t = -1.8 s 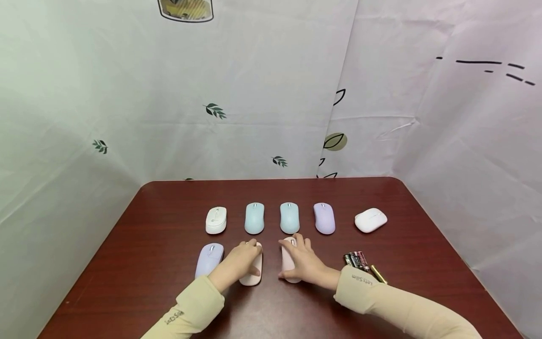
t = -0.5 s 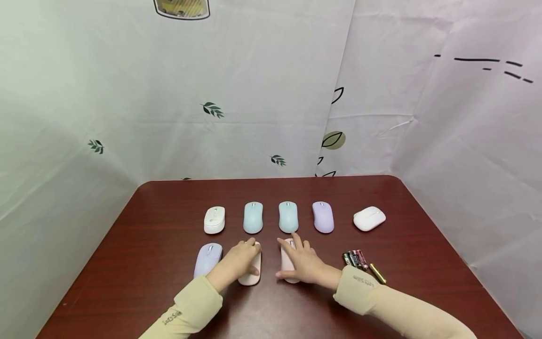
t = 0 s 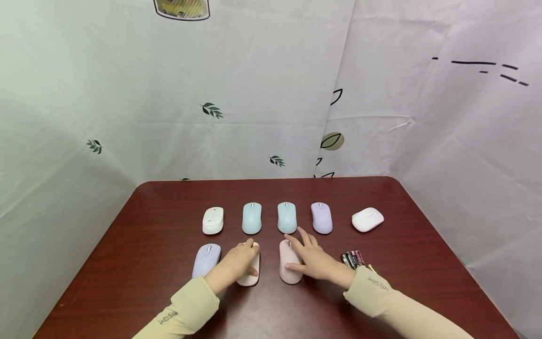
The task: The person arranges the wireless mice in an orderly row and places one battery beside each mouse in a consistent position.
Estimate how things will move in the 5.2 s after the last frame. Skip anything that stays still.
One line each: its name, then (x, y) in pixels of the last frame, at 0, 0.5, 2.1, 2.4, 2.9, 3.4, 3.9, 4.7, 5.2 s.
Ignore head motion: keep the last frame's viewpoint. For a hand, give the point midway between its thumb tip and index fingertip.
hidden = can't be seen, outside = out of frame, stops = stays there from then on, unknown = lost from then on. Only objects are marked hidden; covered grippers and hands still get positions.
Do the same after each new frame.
large white wireless mouse: (367, 219) (367, 219) (367, 219) (367, 219) (364, 220) (364, 220) (363, 220) (346, 217) (339, 218)
left hand: (252, 269) (254, 268) (300, 265) (295, 270) stops
right hand: (283, 254) (318, 221) (374, 205) (372, 206) (365, 211) (364, 211) (362, 212) (341, 208) (332, 208)

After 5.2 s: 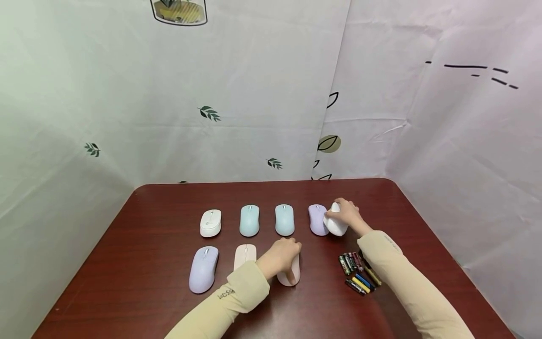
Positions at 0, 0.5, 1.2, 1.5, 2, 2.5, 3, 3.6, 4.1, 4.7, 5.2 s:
large white wireless mouse: (335, 219) (323, 229) (320, 256) (321, 261) (323, 263) stops
right hand: (330, 209) (313, 218) (305, 249) (307, 255) (308, 259) (309, 258) (310, 259) (307, 257) (310, 252) (318, 246) (328, 240)

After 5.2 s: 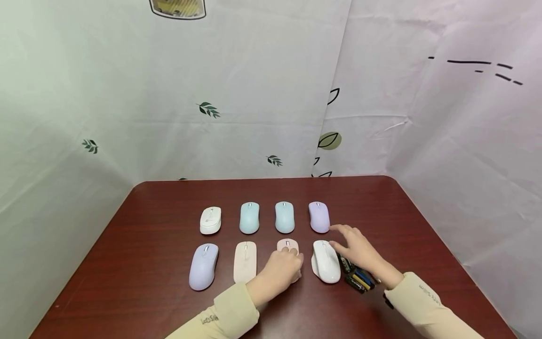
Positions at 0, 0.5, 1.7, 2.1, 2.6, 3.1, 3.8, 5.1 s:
green and black battery: (344, 263) (344, 263) hidden hidden (347, 262) (342, 252) (304, 237) (205, 244)
left hand: (294, 270) (312, 271) (351, 266) (351, 267) (346, 264) (339, 256) (299, 244) (199, 250)
right hand: (328, 237) (345, 226) (383, 214) (387, 220) (380, 215) (361, 215) (331, 214) (248, 226)

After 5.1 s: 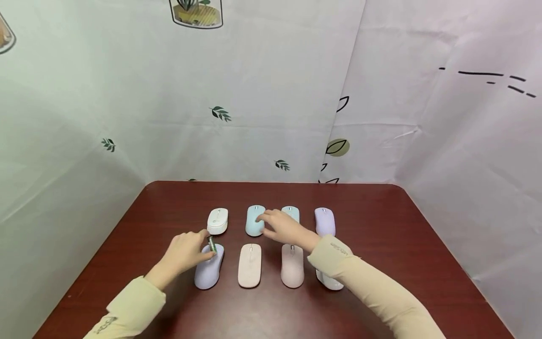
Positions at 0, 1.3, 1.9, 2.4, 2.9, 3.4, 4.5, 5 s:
green and black battery: (212, 244) (199, 261) (199, 230) (202, 217) (206, 214) (205, 217) stops
left hand: (205, 249) (192, 267) (192, 237) (196, 220) (200, 219) (201, 223) stops
right hand: (254, 228) (214, 225) (212, 228) (212, 230) (210, 229) (210, 230) (212, 229) (214, 223)

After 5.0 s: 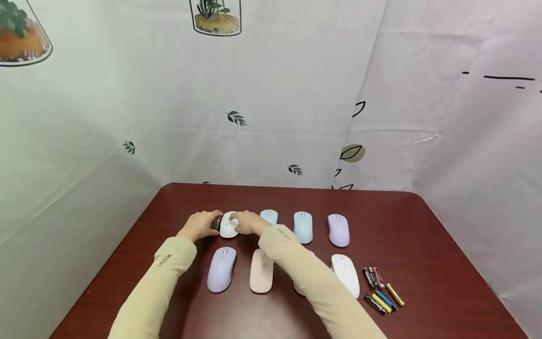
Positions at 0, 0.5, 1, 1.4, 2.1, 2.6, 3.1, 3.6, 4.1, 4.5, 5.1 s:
left hand: (214, 226) (216, 224) (232, 235) (259, 245) (319, 277) (349, 301) (374, 313) (381, 317) stops
right hand: (227, 226) (238, 220) (262, 217) (290, 216) (336, 218) (364, 224) (377, 227) (379, 229) (378, 231) stops

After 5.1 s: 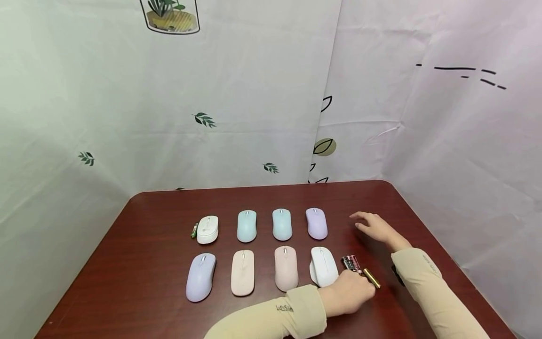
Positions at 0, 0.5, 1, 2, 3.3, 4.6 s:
black battery: hidden hidden hidden (269, 235) (232, 234) hidden
left hand: (362, 302) (359, 285) (326, 262) (270, 242) (229, 242) (230, 229)
right hand: (352, 223) (348, 223) (342, 222) (324, 222) (248, 223) (237, 230)

